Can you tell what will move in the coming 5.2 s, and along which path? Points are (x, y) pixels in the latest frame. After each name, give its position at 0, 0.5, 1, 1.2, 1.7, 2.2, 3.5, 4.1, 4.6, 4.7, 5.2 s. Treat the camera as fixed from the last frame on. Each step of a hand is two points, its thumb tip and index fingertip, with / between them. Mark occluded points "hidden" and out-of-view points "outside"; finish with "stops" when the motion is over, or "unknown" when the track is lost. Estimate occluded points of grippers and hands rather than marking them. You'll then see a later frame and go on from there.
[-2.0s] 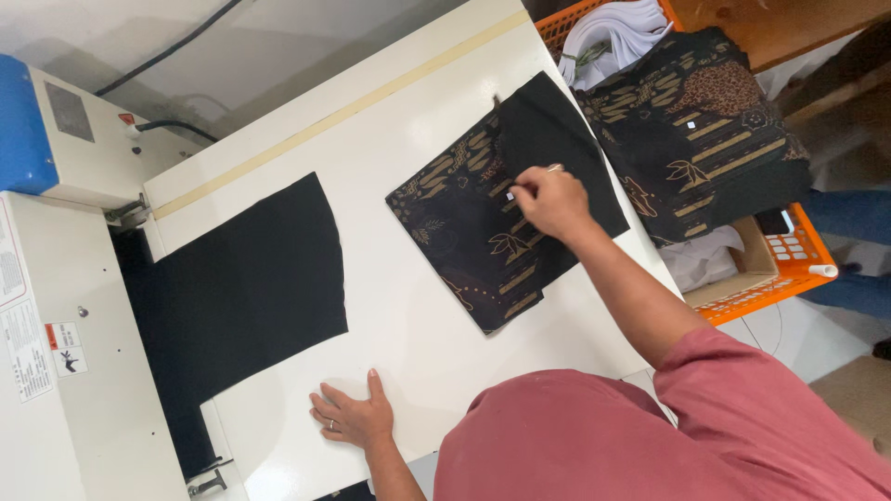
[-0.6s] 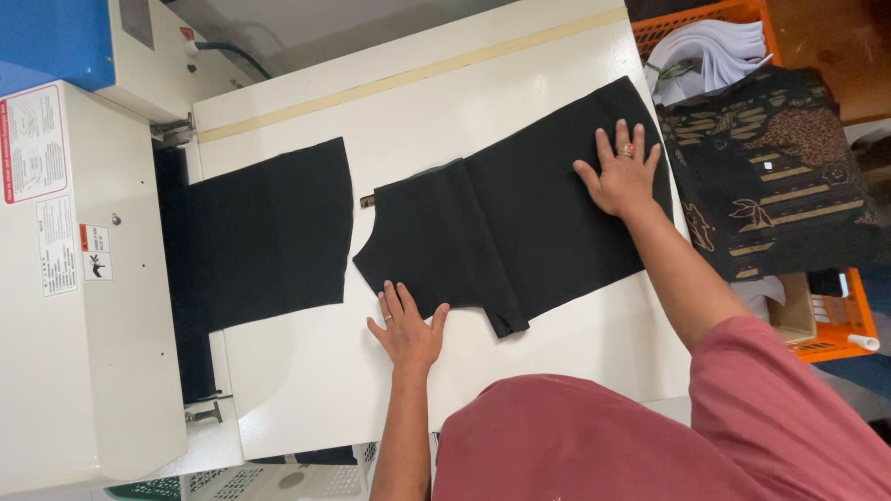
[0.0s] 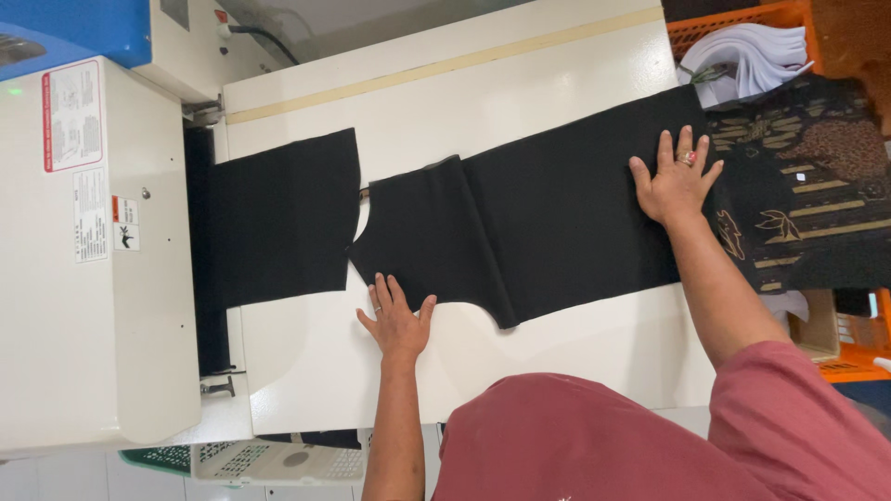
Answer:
black garment panel with batik-patterned reverse: (536, 223) (538, 224) (536, 217) (534, 222) (530, 208) (512, 206) (494, 202) (501, 203) (483, 203) (480, 202) (466, 200)
left hand: (434, 297)/(390, 279) (428, 298)/(383, 280) (357, 339)/(311, 350) (347, 345)/(304, 358) stops
right hand: (633, 162)/(668, 133) (579, 203)/(606, 158) (527, 216)/(540, 173) (465, 261)/(458, 224) (422, 244)/(418, 209) (403, 239)/(400, 204) (385, 246)/(380, 205) (436, 243)/(432, 197) (418, 242)/(414, 196) (416, 242)/(412, 195) (421, 236)/(417, 189)

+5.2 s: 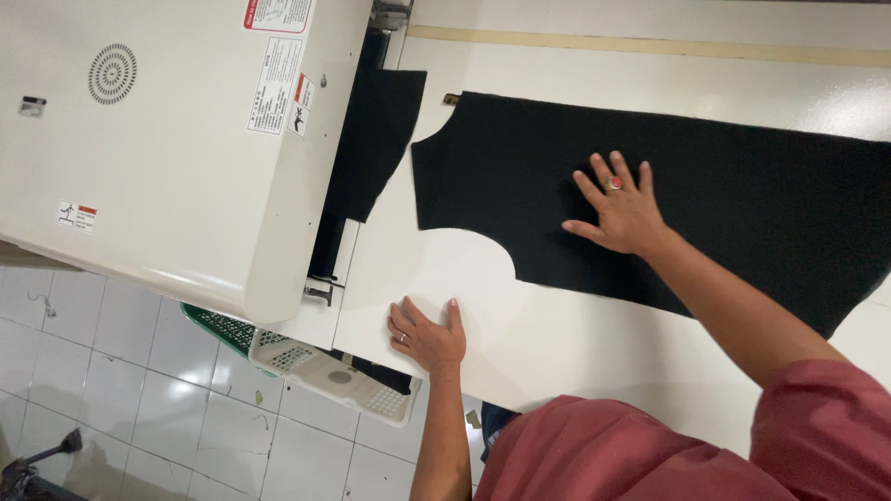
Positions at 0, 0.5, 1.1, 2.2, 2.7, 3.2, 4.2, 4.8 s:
black garment panel with batik-patterned reverse: (633, 209) (633, 209) (624, 205) (585, 190) (571, 188) (562, 187) (541, 182) (528, 181)
right hand: (567, 227)/(580, 177) (589, 244)/(600, 191) (560, 230)/(573, 178) (478, 223)/(478, 176) (467, 221)/(466, 174) (459, 219)/(460, 173) (441, 213)/(443, 169) (433, 204)/(439, 160)

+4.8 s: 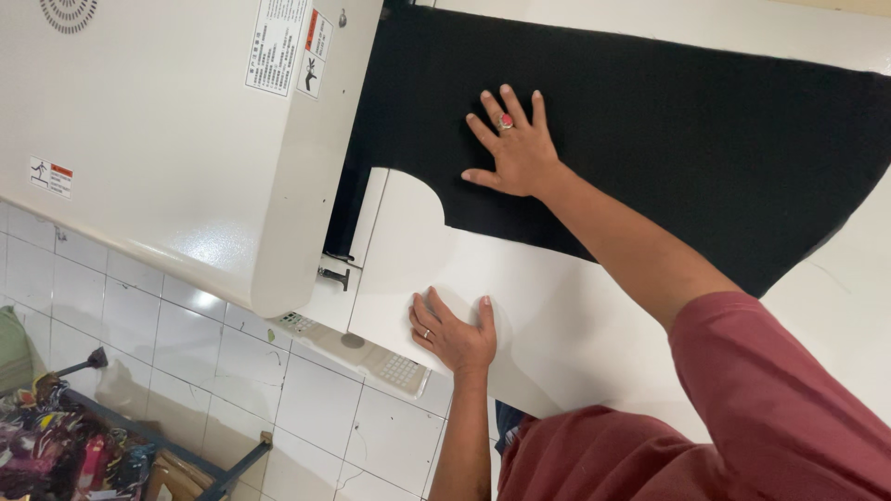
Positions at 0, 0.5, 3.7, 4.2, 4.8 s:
black garment panel with batik-patterned reverse: (581, 142) (578, 136) (488, 87) stops
left hand: (485, 301)/(429, 291) (483, 296)/(426, 286) (519, 312)/(471, 291) (508, 300)/(458, 283) (476, 266)/(420, 257)
right hand: (466, 174)/(475, 115) (679, 111)/(743, 59) unknown

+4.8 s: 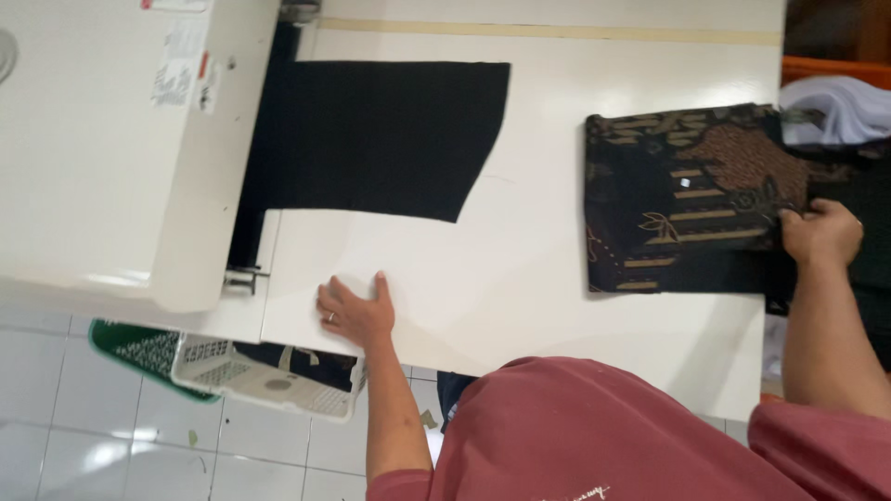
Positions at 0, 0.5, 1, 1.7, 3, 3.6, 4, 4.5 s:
black garment panel with batik-patterned reverse: (689, 199) (689, 208) (679, 200) (637, 204) (628, 200) (611, 186) (607, 190) (607, 193)
left hand: (381, 277)/(330, 279) (377, 280)/(330, 282) (380, 279)/(333, 280) (374, 281)/(325, 280) (410, 268)/(369, 254) (509, 209)/(465, 189) (493, 213)/(448, 195) (502, 215)/(457, 191)
right hand: (785, 209)/(819, 201) (784, 207)/(793, 209) (532, 187)/(532, 182) (565, 228)/(570, 196) (656, 236)/(682, 212) (700, 262)/(720, 249) stops

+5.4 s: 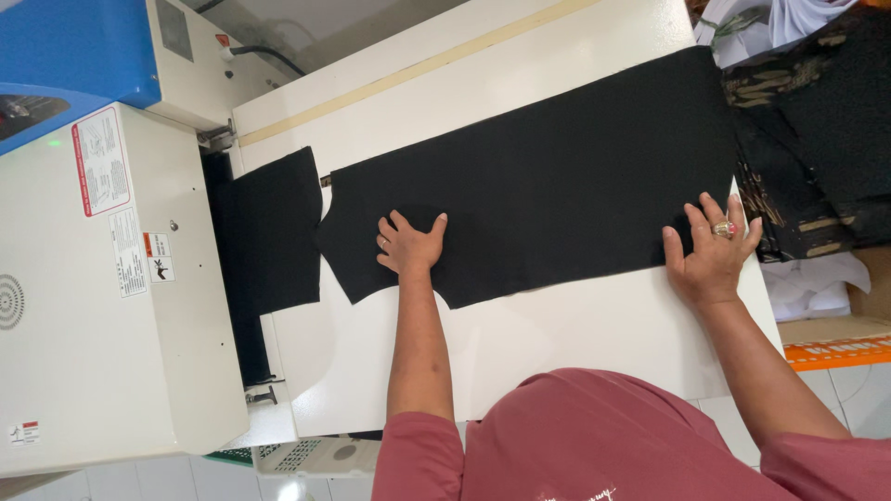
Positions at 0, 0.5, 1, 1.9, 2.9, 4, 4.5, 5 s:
black garment panel with batik-patterned reverse: (529, 192) (520, 196) (514, 196) (500, 196) (477, 199) (402, 216) (402, 221) (413, 211)
left hand: (444, 218)/(392, 212) (454, 219)/(403, 211) (465, 226)/(415, 212) (453, 225)/(402, 211) (426, 226)/(376, 212) (436, 232)/(392, 222) (428, 234)/(386, 224) (415, 235)/(367, 223)

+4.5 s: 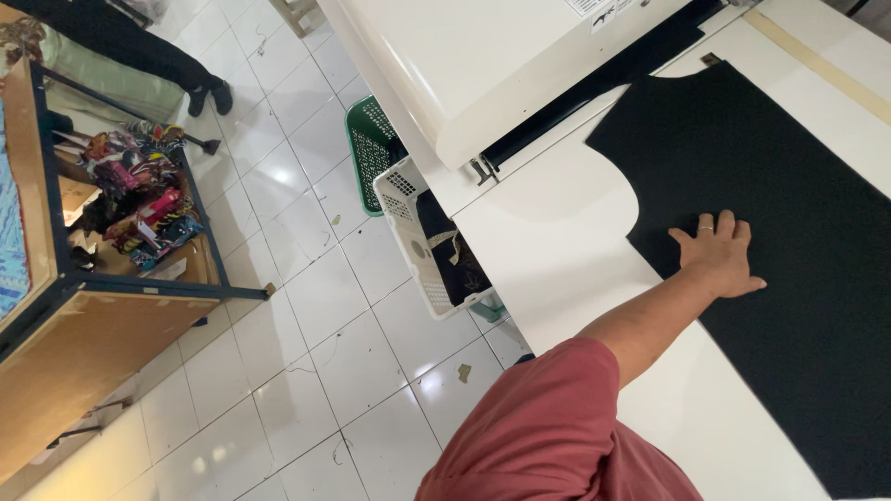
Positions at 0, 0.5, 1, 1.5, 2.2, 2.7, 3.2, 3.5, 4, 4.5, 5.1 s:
black garment panel with batik-patterned reverse: (766, 244) (811, 265) (826, 263) (812, 253) (793, 241) (785, 229) (794, 228) (791, 223) (786, 212) (780, 200) (796, 194)
left hand: (763, 283)/(747, 222) (772, 277)/(754, 208) (759, 261)/(739, 193) (754, 251)/(732, 185) (741, 235)/(717, 171) (778, 244)/(753, 172) outside outside outside outside (730, 384)/(735, 313)

